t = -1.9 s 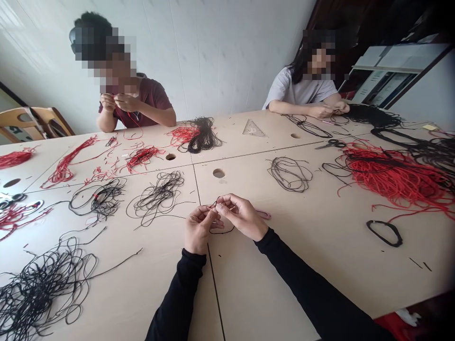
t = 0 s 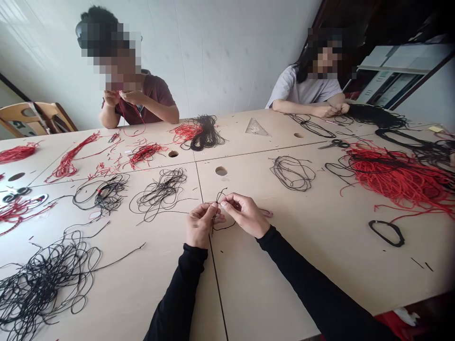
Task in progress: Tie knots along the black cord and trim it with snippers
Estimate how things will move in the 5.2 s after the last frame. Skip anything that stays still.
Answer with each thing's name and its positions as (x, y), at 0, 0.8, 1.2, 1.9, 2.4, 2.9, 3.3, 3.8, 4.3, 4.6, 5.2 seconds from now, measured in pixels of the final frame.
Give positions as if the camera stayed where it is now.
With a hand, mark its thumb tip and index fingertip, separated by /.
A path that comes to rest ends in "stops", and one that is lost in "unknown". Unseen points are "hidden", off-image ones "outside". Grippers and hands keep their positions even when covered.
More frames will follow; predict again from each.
looped black cord: (218, 207) (211, 205) (203, 203) (216, 206) (219, 207) (220, 207) (218, 207) (219, 207) (215, 206) (212, 205) (217, 207)
left hand: (219, 204)/(218, 207) (204, 200)/(200, 206) (199, 198)/(195, 204) (216, 203)/(213, 209) (220, 205)/(219, 202) (218, 205)/(217, 205) (218, 204)/(215, 205) (220, 206)/(218, 206) (211, 202)/(208, 204) (207, 200)/(204, 203) (218, 205)/(216, 206)
right hand: (223, 203)/(221, 207) (224, 202)/(225, 209) (232, 192)/(231, 201) (222, 204)/(218, 206) (223, 203)/(221, 210) (223, 204)/(221, 211) (222, 206)/(220, 211) (222, 205)/(220, 210) (226, 200)/(223, 207) (229, 196)/(225, 205) (221, 206)/(217, 207)

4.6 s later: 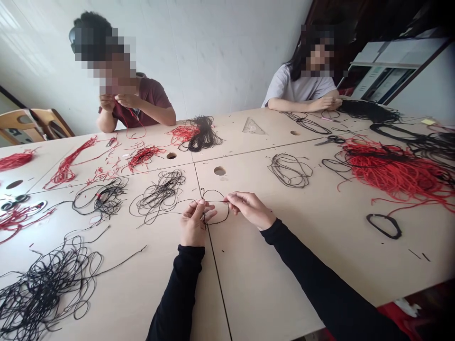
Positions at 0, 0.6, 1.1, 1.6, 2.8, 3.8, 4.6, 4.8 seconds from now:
left hand: (206, 200)/(203, 203) (217, 204)/(215, 206) (219, 205)/(217, 204) (218, 205)/(216, 205) (214, 205)/(210, 209) (201, 200)/(198, 205) (208, 202)/(207, 208) (211, 202)/(208, 207)
right hand: (228, 195)/(224, 205) (220, 205)/(217, 207) (221, 205)/(218, 208) (221, 205)/(218, 208) (209, 206)/(205, 202) (261, 171)/(261, 172) (215, 200)/(214, 201) (217, 199)/(215, 202)

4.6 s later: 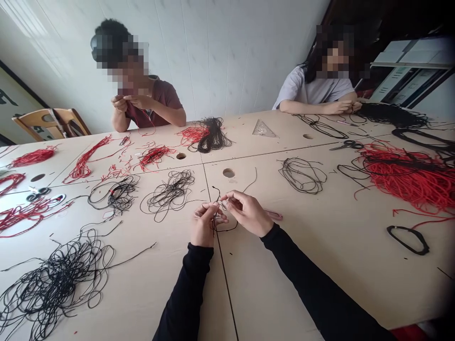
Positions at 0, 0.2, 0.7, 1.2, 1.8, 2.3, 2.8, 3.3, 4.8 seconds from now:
left hand: (219, 203)/(217, 209) (221, 203)/(218, 208) (227, 205)/(223, 209) (222, 204)/(220, 207) (217, 203)/(215, 205) stops
right hand: (226, 202)/(223, 202) (227, 200)/(225, 203) (229, 200)/(226, 200) (228, 200)/(225, 198) (227, 202)/(222, 201) (227, 201)/(224, 200) (223, 206)/(222, 207) (229, 195)/(228, 193) (224, 201)/(222, 202)

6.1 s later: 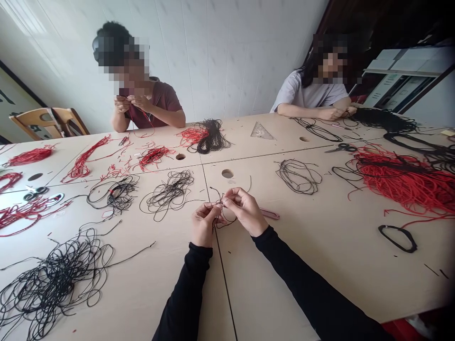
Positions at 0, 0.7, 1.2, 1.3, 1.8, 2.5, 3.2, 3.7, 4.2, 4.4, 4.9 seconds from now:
left hand: (222, 204)/(218, 207) (220, 204)/(219, 205) (221, 205)/(219, 206) (221, 206)/(220, 207) (218, 203)/(216, 205) (219, 203)/(215, 205) (216, 201)/(215, 203) (213, 200)/(212, 203) (216, 200)/(217, 203) (219, 202)/(217, 204) (221, 204)/(220, 206)
right hand: (224, 199)/(226, 196) (223, 207)/(213, 206) (220, 207)/(215, 207) (219, 207)/(215, 208) (226, 197)/(222, 197) (220, 199)/(219, 203) (219, 200)/(218, 203) (219, 200)/(218, 203) (219, 200)/(219, 204) (220, 199)/(220, 206) (221, 198)/(222, 203)

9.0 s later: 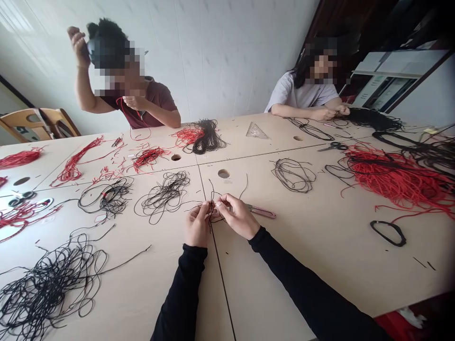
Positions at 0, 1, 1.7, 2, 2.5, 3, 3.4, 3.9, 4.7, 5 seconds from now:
right hand: (217, 204)/(217, 207) (217, 204)/(217, 207) (219, 203)/(217, 205) (230, 195)/(229, 197) (242, 182)/(241, 180) (245, 184)/(248, 182) (255, 180)/(258, 177) (212, 186)/(209, 180) (228, 185)/(228, 191) (248, 152)/(247, 150)

